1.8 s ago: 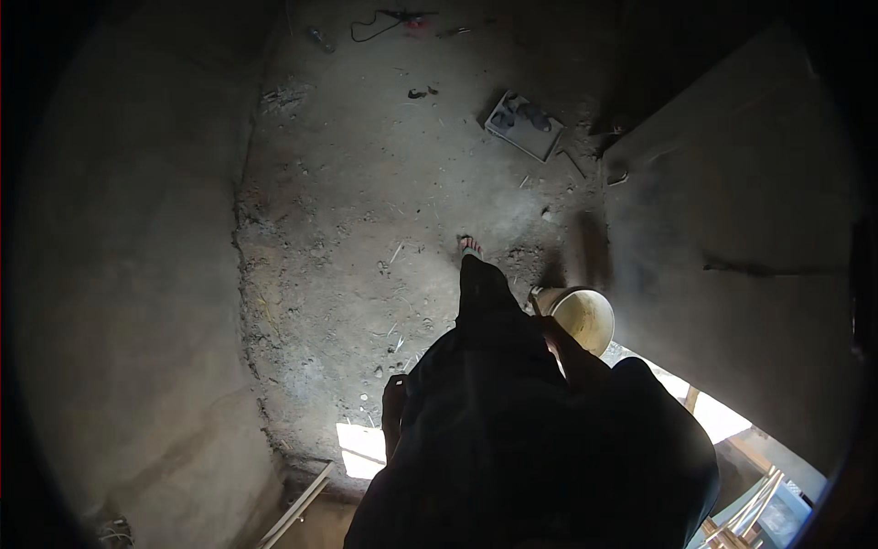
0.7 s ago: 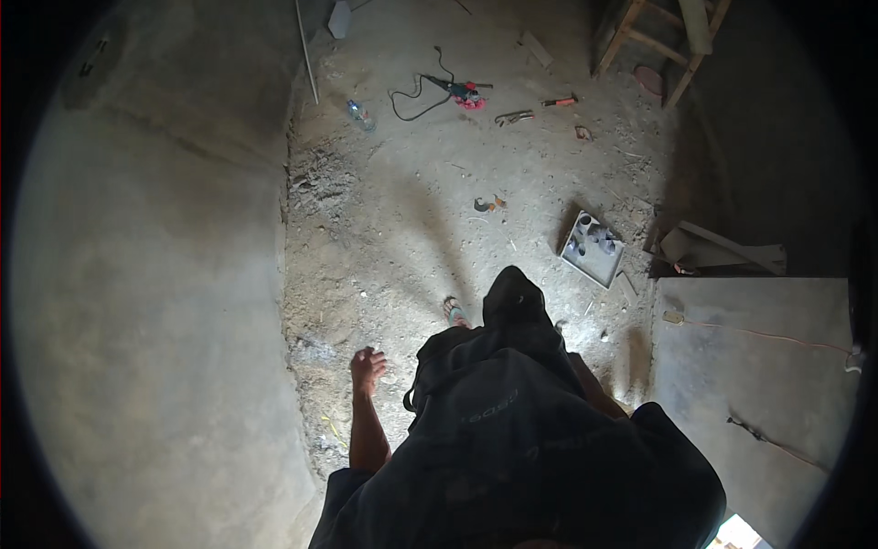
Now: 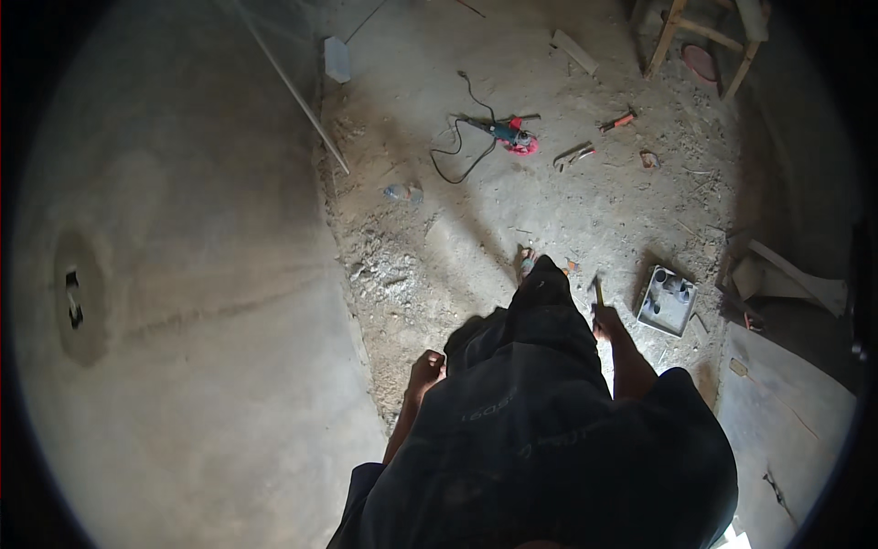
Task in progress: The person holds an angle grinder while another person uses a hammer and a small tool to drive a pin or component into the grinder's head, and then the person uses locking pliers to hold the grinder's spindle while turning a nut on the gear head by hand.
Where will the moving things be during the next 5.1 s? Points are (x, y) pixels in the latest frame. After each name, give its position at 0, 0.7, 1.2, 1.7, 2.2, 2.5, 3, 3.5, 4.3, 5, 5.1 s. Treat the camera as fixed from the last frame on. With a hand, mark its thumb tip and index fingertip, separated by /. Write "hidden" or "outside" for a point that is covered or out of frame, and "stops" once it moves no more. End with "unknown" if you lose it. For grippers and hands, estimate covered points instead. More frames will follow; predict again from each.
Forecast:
yellow-handled claw hammer: (599, 294) (613, 241) (604, 195) (598, 176) stops
teal angle grinder: (502, 132) (502, 132) (502, 132) (508, 138) (512, 140) (508, 131) (510, 130) (516, 133) (526, 134) stops
red and pink cloth: (521, 144) (521, 144) (521, 144) (521, 144) (529, 132) (522, 119) (508, 138) stops
left hand: (441, 354)/(438, 358) (441, 173)/(440, 162) (488, 149)/(498, 132) (504, 148)/(513, 132) (509, 148)/(510, 133) (513, 139)/(502, 124) (514, 135)/(506, 126) (523, 133)/(517, 137) (516, 113)/(519, 126) (523, 119)/(527, 118) (523, 125)/(527, 116)
right hand: (591, 304)/(593, 314) (600, 242)/(599, 255) (592, 196)/(599, 200) (584, 174)/(594, 174) (516, 146)/(532, 136) (519, 128)/(529, 116) (499, 137)/(517, 133) (506, 141)/(524, 135) (518, 140)/(532, 136) stops

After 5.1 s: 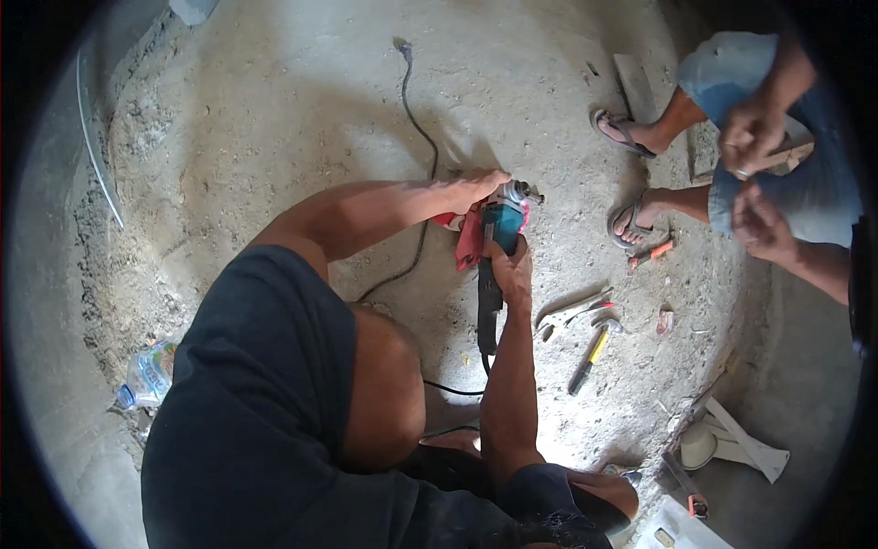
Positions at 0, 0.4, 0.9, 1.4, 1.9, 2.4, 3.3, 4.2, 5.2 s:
teal angle grinder: (501, 229) (493, 233) (493, 246) (496, 246) (498, 247) (498, 247) (496, 246) (496, 237) (484, 248)
left hand: (501, 206)/(511, 186) (498, 219)/(495, 199) (502, 221)/(500, 201) (501, 219)/(493, 202) (505, 220)/(500, 203) (508, 219)/(500, 200) (509, 219)/(505, 192) (501, 221)/(491, 195) (480, 215)/(474, 196)
right hand: (490, 245)/(506, 238) (475, 250)/(512, 231) (508, 185)/(529, 186) (506, 194)/(522, 184) (511, 194)/(512, 178) (517, 196)/(520, 184) (512, 193)/(524, 184) (487, 243)/(521, 239) (468, 259)/(509, 247)

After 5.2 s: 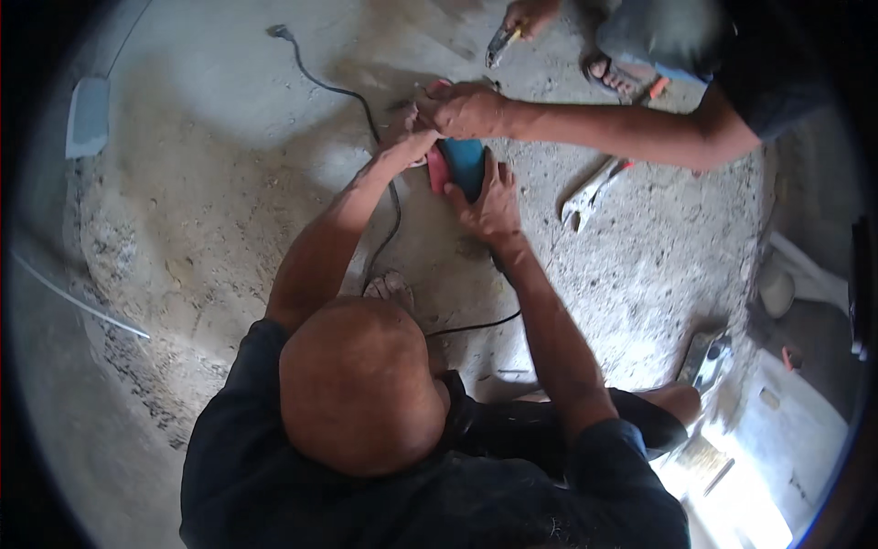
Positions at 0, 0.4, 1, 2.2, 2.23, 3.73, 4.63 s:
left hand: (446, 133)/(433, 118) (452, 123)/(437, 108) (464, 140)/(448, 108) (447, 138)/(433, 124) (448, 140)/(433, 125) (451, 132)/(439, 117) (453, 132)/(444, 113)

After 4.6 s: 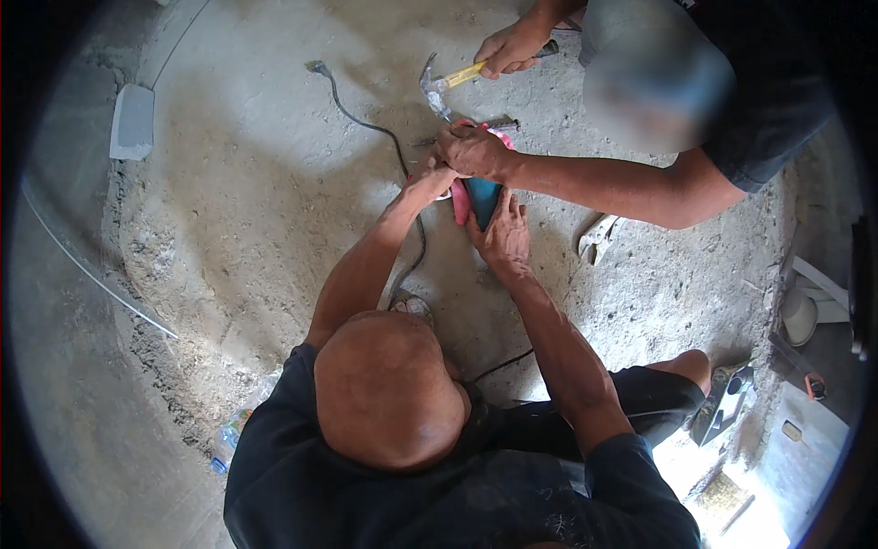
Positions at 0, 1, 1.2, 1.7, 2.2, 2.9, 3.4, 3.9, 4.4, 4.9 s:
teal angle grinder: (481, 196) (481, 194) (481, 195) (479, 195) (477, 196) (461, 194) (462, 196) (454, 196) stops
left hand: (476, 168)/(469, 150) (477, 169)/(466, 141) (476, 167)/(468, 143) (472, 162)/(465, 154) (461, 161)/(453, 150) (444, 149)/(426, 130) (448, 153)/(432, 127) (436, 155)/(432, 141) (425, 151)/(430, 148) (427, 149)/(432, 146)

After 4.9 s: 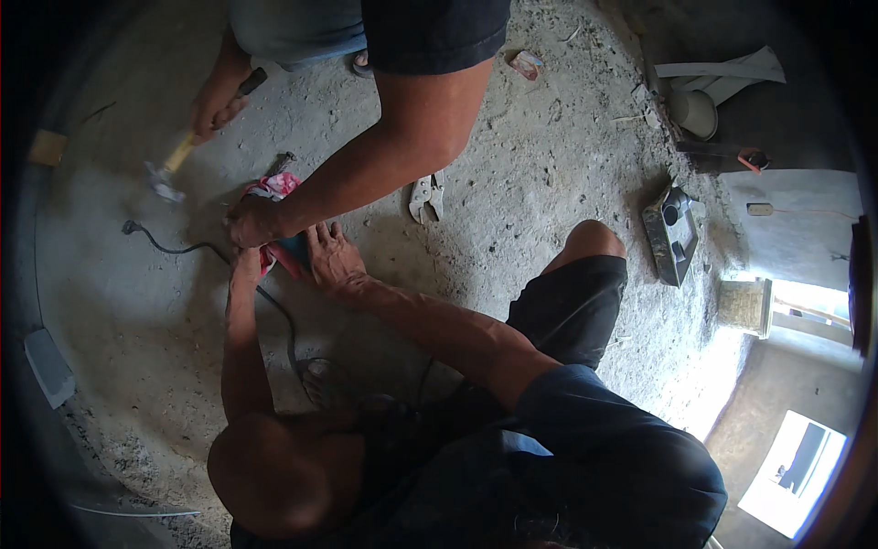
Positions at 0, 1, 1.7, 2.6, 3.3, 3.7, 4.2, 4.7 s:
teal angle grinder: (292, 248) (300, 246) (301, 240) (300, 226) (308, 218) (311, 225) stops
left hand: (250, 226)/(256, 218) (258, 226)/(256, 216) (278, 224)/(263, 215) (286, 218)/(275, 206) (294, 208)/(277, 196) (291, 214)/(276, 204) (292, 215)/(277, 204) (286, 206)/(281, 202)
right hand: (314, 263)/(312, 217) (305, 263)/(311, 215) (308, 263)/(317, 210) (311, 260)/(319, 213) (314, 254)/(323, 206) (317, 251)/(327, 201) (313, 253)/(321, 203) (309, 254)/(320, 208)

